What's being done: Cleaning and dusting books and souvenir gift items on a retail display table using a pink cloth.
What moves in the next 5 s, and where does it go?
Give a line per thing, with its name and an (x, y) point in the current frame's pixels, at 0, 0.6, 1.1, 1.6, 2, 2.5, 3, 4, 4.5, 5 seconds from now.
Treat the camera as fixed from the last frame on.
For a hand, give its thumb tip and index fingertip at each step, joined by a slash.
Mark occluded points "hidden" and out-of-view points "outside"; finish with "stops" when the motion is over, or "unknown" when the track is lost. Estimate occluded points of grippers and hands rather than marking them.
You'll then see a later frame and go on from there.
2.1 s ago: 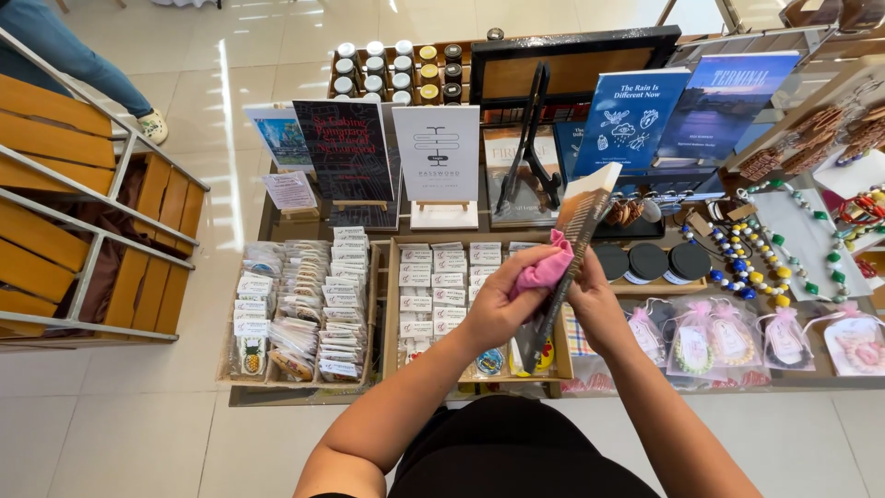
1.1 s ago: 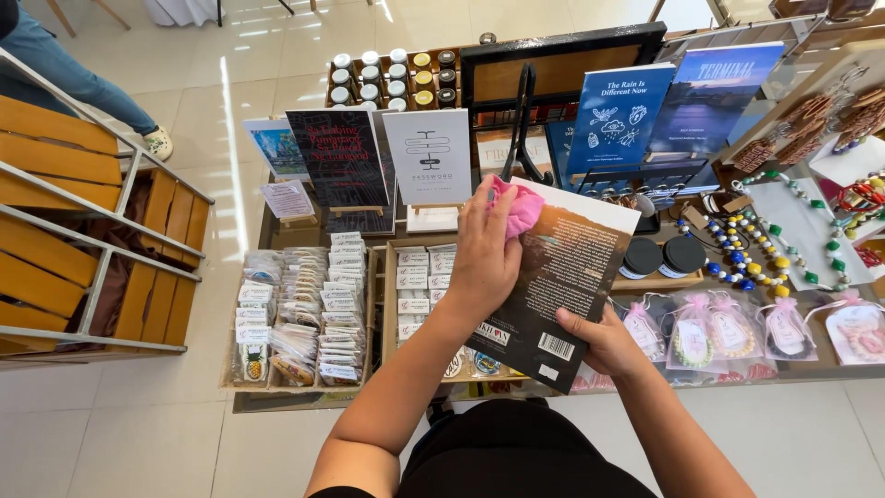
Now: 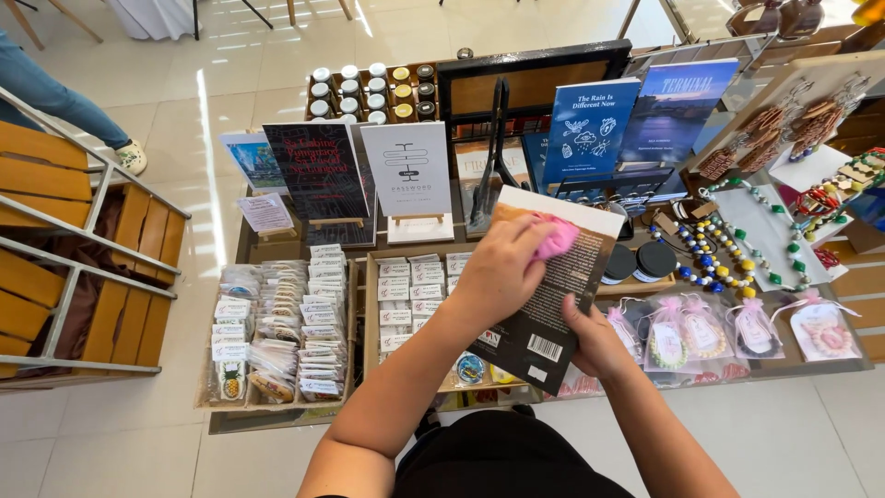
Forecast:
pink cloth: (553, 237) (530, 271) (500, 259) (554, 261) (531, 266) (458, 268) (431, 265) (440, 321) (440, 325) (439, 334)
The Fireline paperback book: (542, 288) (571, 255) (593, 240) (599, 215) (567, 201) (526, 243) (507, 273) (505, 307) stops
left hand: (542, 260)/(549, 228) (517, 297)/(524, 264) (489, 284)/(497, 249) (577, 325)/(571, 248) (542, 303)/(539, 241) (477, 285)/(474, 233) (441, 255)/(438, 230) (459, 311)/(453, 293) (459, 314)/(455, 292) (457, 321)/(454, 301)
right hand: (567, 299)/(545, 290) (619, 262)/(567, 252) (640, 254)/(595, 240) (616, 259)/(586, 245) (561, 265)/(562, 220) (557, 254)/(550, 242) (550, 278)/(551, 255) (543, 306)/(543, 290) stops

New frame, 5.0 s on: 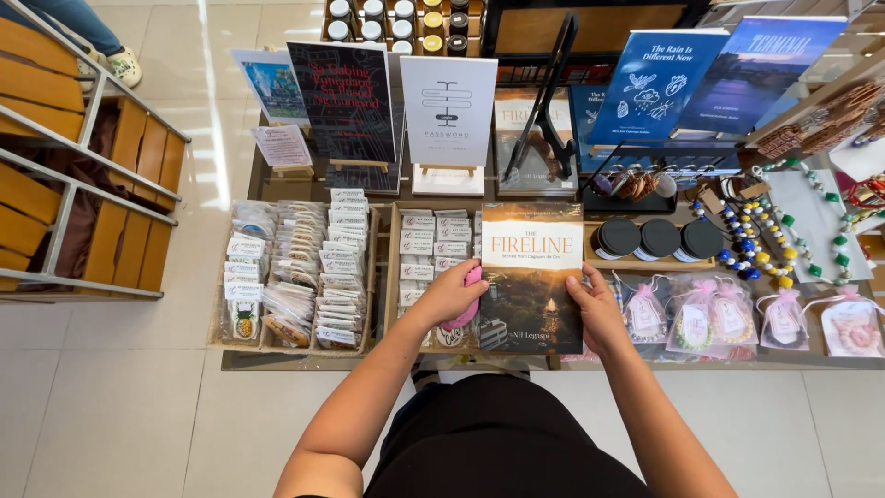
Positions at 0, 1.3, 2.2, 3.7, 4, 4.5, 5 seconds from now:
pink cloth: (466, 296) (350, 272) (445, 263) (539, 174) (542, 201) (533, 317) (545, 377)
The Fireline paperback book: (531, 278) (441, 241) (425, 239) stops
black folding book stand: (545, 111) (545, 111) (545, 111) (561, 88) (593, 112) (616, 256) (654, 337)
left hand: (488, 286)/(483, 263) (353, 260)/(358, 237) (454, 250)/(459, 232) (535, 143)/(533, 148) (539, 168)/(536, 164) (536, 292)/(537, 282) (560, 354)/(563, 345)
right hand: (572, 279)/(571, 264) (460, 252)/(464, 241) (492, 253)/(494, 244) (564, 156)/(575, 133) (579, 195)/(601, 160) (621, 297)/(587, 280) (623, 351)/(599, 333)

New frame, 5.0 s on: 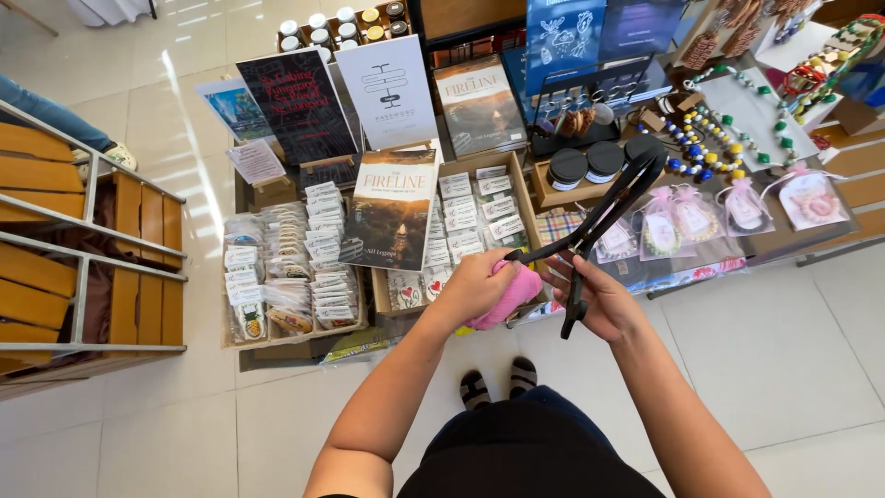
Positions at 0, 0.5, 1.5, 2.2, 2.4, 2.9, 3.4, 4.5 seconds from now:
pink cloth: (509, 292) (577, 274) (626, 248) (623, 254) (614, 210) (640, 263) (617, 280) (608, 170)
black folding book stand: (597, 232) (640, 211) (625, 237) (606, 217) (612, 205) (605, 198) (625, 196) (609, 234)
left hand: (515, 266)/(520, 262) (586, 288)/(589, 242) (633, 248)/(634, 192) (601, 266)/(625, 235) (603, 237)/(623, 207) (619, 278)/(640, 245) (612, 293)/(610, 254) (618, 199)/(608, 153)
right hand: (580, 258)/(559, 251) (627, 244)/(605, 241) (623, 253)/(601, 234) (612, 242)/(589, 237) (609, 240)/(584, 234) (610, 239)/(589, 240) (618, 236)/(594, 236) (617, 263)/(585, 266)

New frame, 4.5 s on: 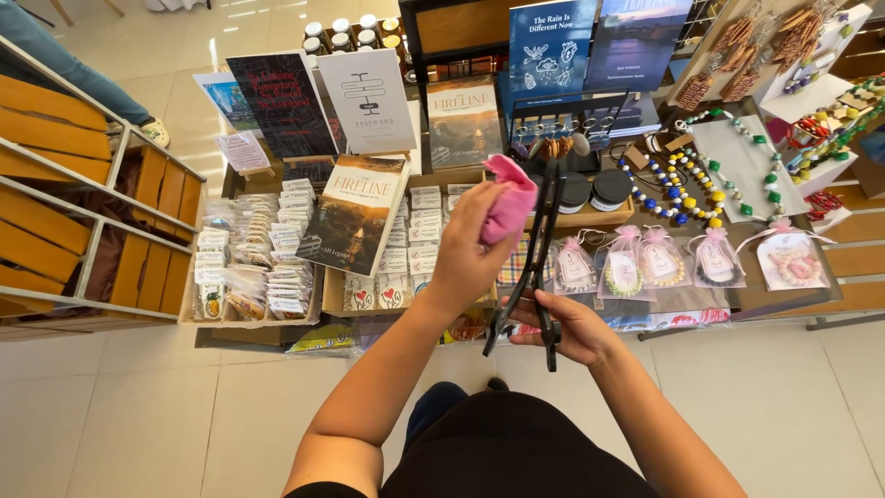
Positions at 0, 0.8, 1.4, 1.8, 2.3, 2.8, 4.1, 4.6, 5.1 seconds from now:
pink cloth: (507, 201) (527, 259) (491, 260) (484, 256) (465, 246) (474, 244) (513, 240) (464, 222) (440, 166)
black folding book stand: (536, 263) (561, 277) (579, 267) (576, 275) (577, 278) (575, 261) (587, 252) (575, 252) (575, 252)
left hand: (517, 230)/(506, 184) (530, 261)/(552, 245) (485, 263)/(502, 240) (479, 257)/(494, 236) (460, 247)/(477, 229) (468, 246)/(483, 225) (509, 242)/(516, 220) (458, 206)/(461, 200) (437, 151)/(423, 142)
right hand: (542, 292)/(515, 290) (560, 310)/(525, 305) (588, 291)/(575, 291) (588, 292)/(585, 295) (592, 291)/(606, 300) (587, 270)/(605, 273) (599, 246)/(620, 229) (533, 203)/(522, 197) (477, 157)/(474, 149)

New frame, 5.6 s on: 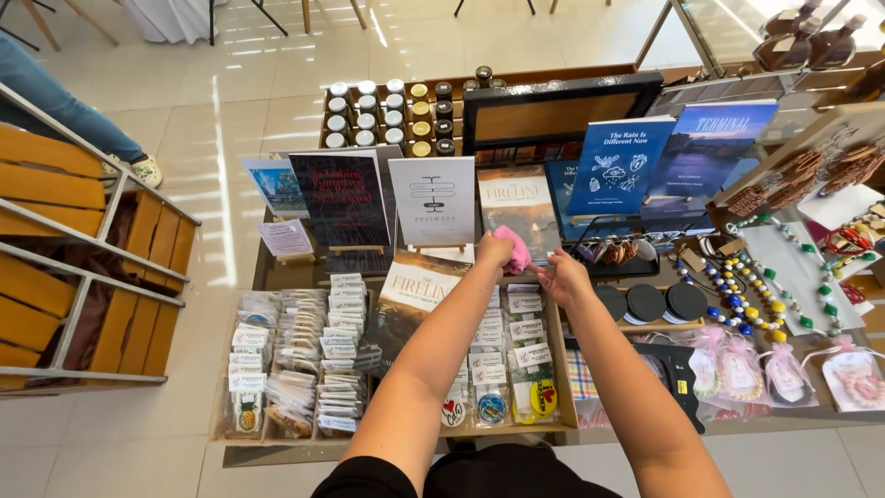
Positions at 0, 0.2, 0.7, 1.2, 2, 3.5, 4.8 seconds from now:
pink cloth: (512, 249) (511, 249) (512, 247) (526, 236) (506, 292) (597, 317) (607, 276)
plastic-wrapped Fireline book: (519, 210) (519, 210) (524, 211) (534, 205) (546, 221) (568, 311) (560, 340)
left hand: (512, 242)/(492, 229) (510, 244)/(491, 228) (509, 239)/(502, 231) (523, 231)/(523, 229) (500, 282)/(506, 271) (618, 362)/(604, 313) (608, 297)/(614, 272)
right hand: (551, 257)/(556, 246) (550, 255)/(555, 244) (550, 253)/(551, 243) (556, 260)/(556, 246) (612, 256)/(593, 245) (628, 322)/(587, 312) (615, 341)/(579, 340)

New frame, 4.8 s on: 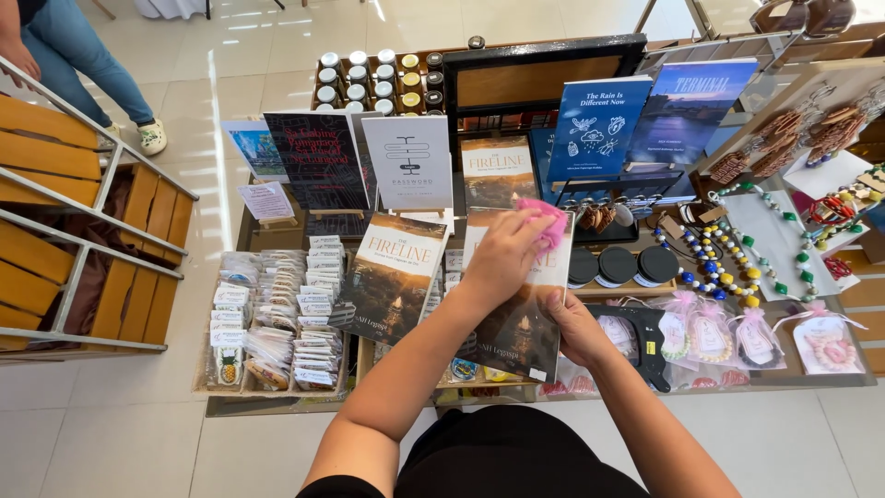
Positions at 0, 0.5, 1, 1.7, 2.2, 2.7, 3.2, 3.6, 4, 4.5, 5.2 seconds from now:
pink cloth: (543, 221) (540, 234) (473, 215) (476, 278) (466, 276) (512, 288) (554, 297) (526, 250) (560, 243) (556, 236) (548, 253)
plastic-wrapped Fireline book: (514, 293) (520, 291) (524, 286) (560, 249) (536, 242) (565, 228) (592, 235) (559, 276) (543, 277) (533, 287) (544, 286)
left hand: (543, 242)/(549, 218) (546, 258)/(551, 234) (482, 225)/(479, 203) (484, 275)/(486, 252) (487, 275)/(486, 242) (523, 305)/(517, 259) (559, 328)/(559, 278) (552, 272)/(533, 226) (555, 280)/(566, 238) (555, 261)/(552, 225) (550, 283)/(547, 248)
right hand: (557, 289)/(527, 290) (569, 287)/(543, 293) (578, 276)/(544, 274) (619, 251)/(578, 246) (562, 251)/(572, 224) (545, 259)/(580, 217) (569, 264)/(569, 237) (583, 272)/(574, 254) (577, 281)/(569, 254) (568, 295)/(555, 270) (582, 291)/(568, 265)

